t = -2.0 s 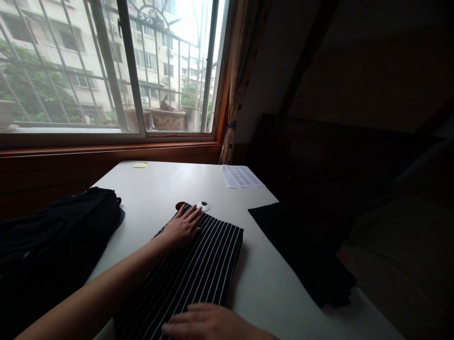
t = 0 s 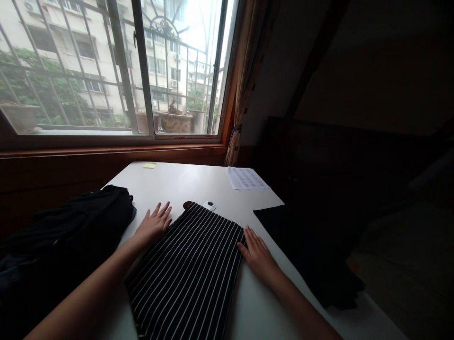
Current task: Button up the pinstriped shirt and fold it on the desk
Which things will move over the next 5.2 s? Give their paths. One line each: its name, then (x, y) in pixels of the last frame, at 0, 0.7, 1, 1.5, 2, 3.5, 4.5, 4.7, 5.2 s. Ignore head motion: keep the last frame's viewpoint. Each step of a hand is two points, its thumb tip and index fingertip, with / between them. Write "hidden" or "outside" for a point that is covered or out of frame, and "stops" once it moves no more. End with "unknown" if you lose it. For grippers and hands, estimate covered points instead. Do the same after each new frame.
black pinstriped shirt: (190, 269) (194, 272) (194, 271) (196, 272) (225, 274) (222, 269) (207, 243) (207, 243) (203, 242)
left hand: (171, 220)/(173, 209) (162, 251)/(165, 229) (159, 265)/(166, 239) (155, 273)/(162, 248) (165, 324)/(177, 297) (180, 307)/(194, 309) (170, 267)/(183, 267) (168, 266)/(179, 265) (154, 258)/(167, 252)
right hand: (238, 244)/(244, 229) (243, 272)/(243, 252) (238, 273)/(239, 254) (227, 292)/(225, 284) (269, 269)/(266, 266) (251, 263)/(249, 242) (247, 269)/(249, 246) (251, 275)/(247, 257) (250, 263)/(245, 265)

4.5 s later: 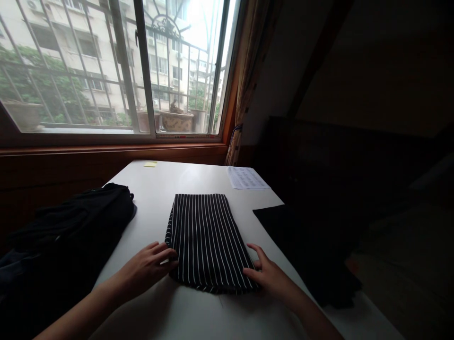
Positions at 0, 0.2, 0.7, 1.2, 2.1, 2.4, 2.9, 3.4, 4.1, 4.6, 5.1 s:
black pinstriped shirt: (206, 241) (206, 241) (202, 240) (202, 247) (203, 253) (203, 267) (203, 267) (204, 265) (205, 263) (204, 261) (209, 262)
left hand: (169, 264)/(182, 264) (168, 263)/(179, 262) (154, 255)/(166, 250) (169, 249)/(177, 249) (190, 232)/(185, 217) (190, 260)/(186, 238) (198, 221)/(196, 209) (190, 218)/(185, 207) (179, 212)/(174, 200) (181, 214)/(179, 200) (186, 220)/(178, 205)
right hand: (246, 267)/(247, 245) (249, 274)/(245, 256) (248, 261)/(243, 263) (250, 297)/(249, 306) (215, 248)/(221, 231) (221, 270)/(226, 247) (201, 221)/(207, 209) (217, 217)/(224, 208) (227, 213)/(230, 211) (222, 216)/(227, 205) (232, 225)/(241, 210)

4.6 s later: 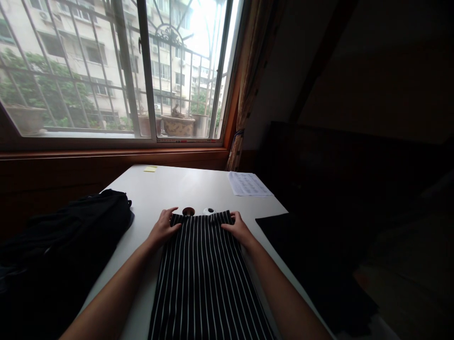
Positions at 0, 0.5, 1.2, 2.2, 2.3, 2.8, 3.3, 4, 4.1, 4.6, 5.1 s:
black pinstriped shirt: (204, 276) (209, 278) (241, 284) (306, 256) (307, 257) (313, 255) (318, 272) (310, 270) (310, 267) (314, 268) (319, 263)
left hand: (180, 223)/(179, 208) (185, 231)/(177, 214) (213, 299)/(215, 252) (279, 259)/(263, 232) (279, 264)/(260, 237) (289, 260)/(271, 234) (286, 265)/(270, 244) (258, 218)/(255, 218) (260, 216)/(257, 214) (259, 225)/(264, 215) (272, 240)/(278, 239)
right hand: (223, 225)/(229, 213) (234, 236)/(243, 220) (271, 287)/(265, 254) (325, 229)/(324, 218) (333, 234)/(334, 226) (337, 244)/(338, 230) (362, 280)/(346, 262) (307, 224)/(309, 220) (311, 222)/(313, 217) (320, 233)/(321, 225) (318, 316)/(311, 295)

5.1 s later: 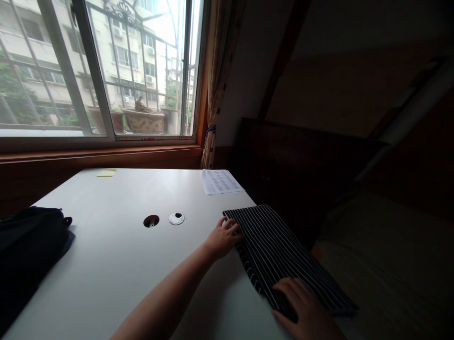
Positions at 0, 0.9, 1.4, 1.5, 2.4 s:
black pinstriped shirt: (280, 257) (273, 261) (267, 256) (267, 256) (281, 258)
left hand: (239, 239)/(245, 237) (231, 219)/(229, 214) (230, 214)/(225, 209) (230, 211)/(226, 209) (230, 241)/(243, 232)
right hand: (279, 310)/(273, 291) (291, 239)/(289, 236) (270, 210)/(273, 208) (272, 210)/(274, 208) (258, 288)/(254, 261)

